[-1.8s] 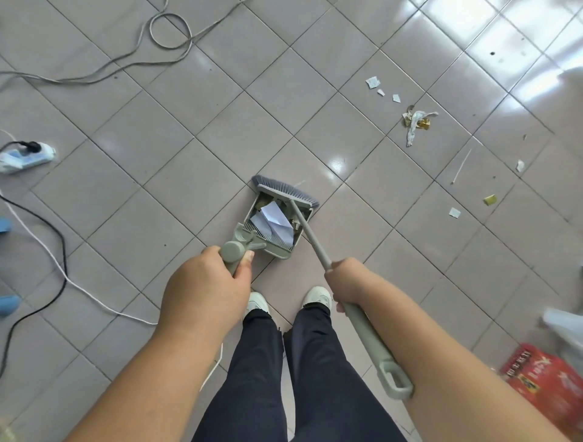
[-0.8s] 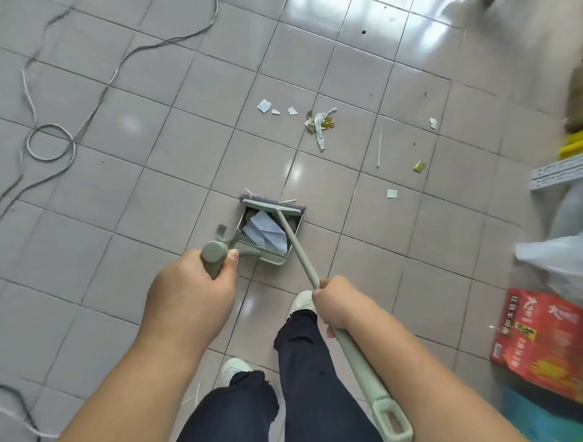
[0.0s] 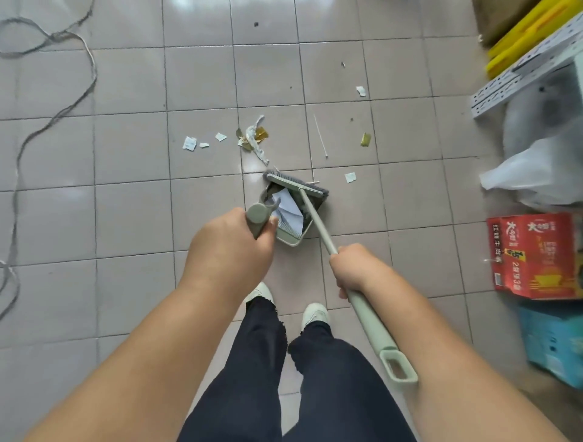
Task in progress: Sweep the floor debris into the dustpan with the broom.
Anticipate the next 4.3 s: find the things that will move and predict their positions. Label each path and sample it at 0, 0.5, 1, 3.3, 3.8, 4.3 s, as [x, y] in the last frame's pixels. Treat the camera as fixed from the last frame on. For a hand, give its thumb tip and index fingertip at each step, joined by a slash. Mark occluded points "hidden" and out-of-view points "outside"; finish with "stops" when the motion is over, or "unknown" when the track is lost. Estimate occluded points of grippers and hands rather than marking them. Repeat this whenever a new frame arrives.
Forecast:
green long-handled broom: [325, 237] [382, 196] [404, 144] hidden [425, 82] [399, 101]
green long-handled dustpan: [290, 215] [331, 168] [359, 140] [396, 49] [395, 39] [389, 53]
folded white paper: [288, 211] [330, 167] [358, 140] [395, 47] [395, 38] [389, 51]
left hand: [270, 210]/[251, 232] [317, 155]/[296, 171] [346, 137]/[322, 154] [383, 58]/[365, 85] [387, 52]/[371, 77] [386, 57]/[371, 79]
right hand: [337, 261]/[335, 269] [401, 221]/[388, 225] [412, 161]/[403, 165] unknown

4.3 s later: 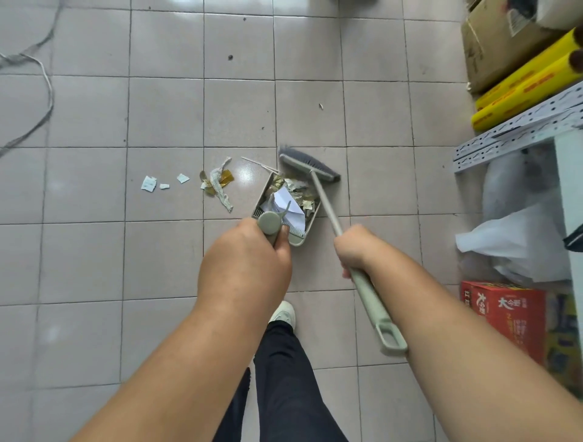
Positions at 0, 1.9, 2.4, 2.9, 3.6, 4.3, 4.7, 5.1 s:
green long-handled broom: [332, 217] hidden [72, 287] [67, 330] [192, 400] [208, 365] [187, 400] [183, 412]
green long-handled dustpan: [288, 211] outside outside outside outside outside outside outside
folded white paper: [288, 209] outside outside outside outside outside outside outside
crumpled white and gold wrapper scraps: [217, 181] hidden [172, 217] hidden hidden [225, 254] hidden hidden
left hand: [281, 218]/[264, 241] outside outside outside outside outside outside outside

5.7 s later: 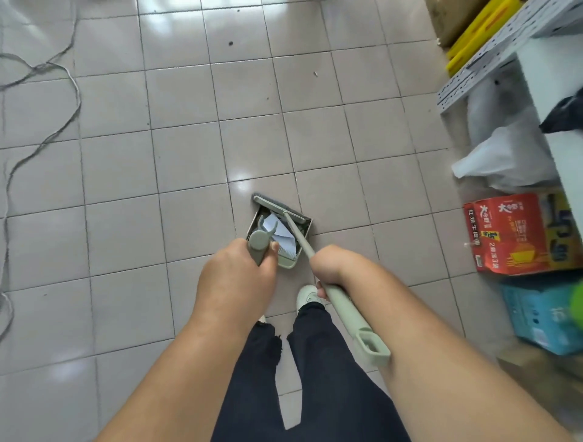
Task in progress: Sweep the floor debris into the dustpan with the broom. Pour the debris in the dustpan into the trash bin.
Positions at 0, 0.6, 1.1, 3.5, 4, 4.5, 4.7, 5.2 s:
green long-handled broom: [307, 248] [369, 317] outside hidden hidden hidden hidden hidden
green long-handled dustpan: [279, 237] [380, 317] outside hidden hidden hidden hidden hidden
folded white paper: [281, 234] [383, 314] outside hidden hidden hidden hidden hidden
left hand: [269, 237]/[255, 259] [372, 305]/[337, 318] outside unknown
right hand: [324, 269]/[318, 282] [376, 344]/[367, 335] outside unknown

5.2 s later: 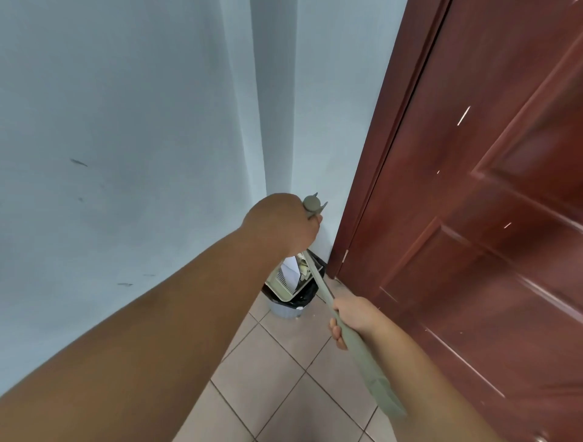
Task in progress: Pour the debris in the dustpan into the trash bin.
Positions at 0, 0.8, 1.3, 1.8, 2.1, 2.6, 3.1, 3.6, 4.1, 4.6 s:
green long-handled broom: [324, 290] [307, 309] [304, 306] [293, 314] [309, 318] [321, 310] [314, 302] [321, 304] [323, 319] [318, 326]
green long-handled dustpan: [290, 276] [264, 302] [245, 300] [233, 320] [247, 328] [252, 288] [243, 296] [236, 297] [227, 302] [226, 305]
folded white paper: [291, 272] [268, 299] [249, 297] [253, 292] [256, 289] [260, 285] [252, 290] [244, 291] [237, 296] [246, 318]
left hand: [320, 208]/[294, 232] [280, 247]/[269, 252] [271, 246]/[262, 260] [268, 273]/[254, 286] [284, 288]/[267, 303] [270, 338]/[267, 340] [256, 360]/[266, 353] [261, 376]/[264, 371] [272, 409]/[260, 412] [270, 426]/[254, 427]
right hand: [337, 312]/[331, 314] [319, 327]/[313, 328] [312, 314]/[308, 319] [301, 322]/[295, 326] [320, 323]/[312, 326] [334, 317]/[326, 318] [332, 305]/[327, 303] [340, 306]/[335, 301] [342, 320]/[341, 321] [341, 327]/[338, 334]

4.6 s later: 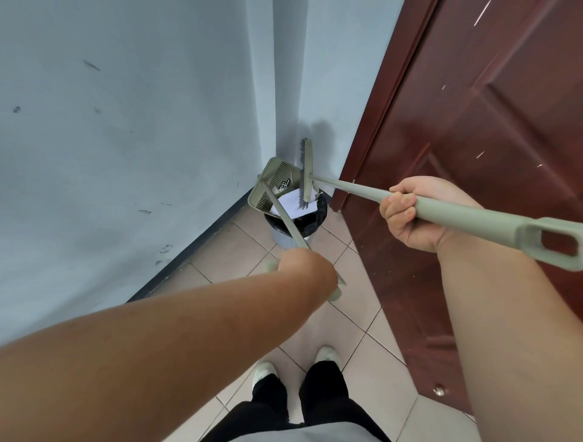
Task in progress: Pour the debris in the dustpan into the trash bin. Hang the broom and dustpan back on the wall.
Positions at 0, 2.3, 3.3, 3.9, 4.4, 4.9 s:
green long-handled broom: [370, 193] [364, 210] [348, 195] [308, 168] [284, 120] [275, 61]
green long-handled dustpan: [278, 189] [280, 192] [285, 211] [252, 181] [244, 169] [248, 129]
folded white paper: [294, 202] hidden hidden [297, 218] stops
left hand: [325, 281]/[310, 283] [322, 242]/[320, 234] [307, 175]/[302, 180] [274, 119]/[252, 126] [244, 99]/[225, 101] [238, 53]/[215, 49]
right hand: [389, 194]/[392, 193] [379, 214]/[379, 215] [358, 196]/[348, 196] [326, 169]/[314, 166] [289, 97]/[283, 96] [274, 42]/[267, 38]

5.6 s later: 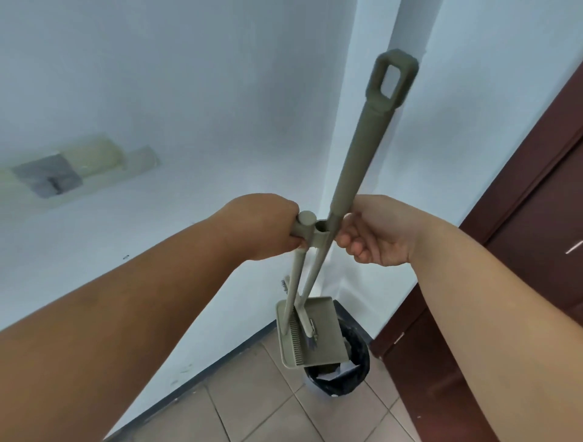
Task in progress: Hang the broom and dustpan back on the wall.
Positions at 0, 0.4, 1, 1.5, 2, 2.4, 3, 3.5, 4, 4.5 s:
green long-handled broom: [330, 233] [289, 210] [230, 182] [173, 191] [120, 185] [94, 208] [56, 233] [68, 235] [73, 249] [84, 255]
green long-handled dustpan: [312, 332] [295, 342] [260, 320] [216, 346] [175, 359] [142, 381] [83, 440] [93, 405] [83, 399] [81, 395]
left hand: [301, 233]/[283, 229] [260, 214]/[241, 211] [215, 187]/[185, 190] [151, 190]/[111, 192] [98, 193]/[47, 192] [66, 211]/[24, 184] [64, 233]/outside [69, 232]/[65, 207] [76, 246]/[77, 231] [90, 257]/[83, 240]
right hand: [331, 214]/[327, 236] [293, 214]/[291, 226] [238, 191]/[230, 197] [189, 202]/[172, 199] [109, 219]/[91, 206] [68, 233]/[67, 228] [57, 241]/[40, 246] [78, 238]/[63, 246] [82, 255]/[69, 263] [87, 263]/[76, 269]

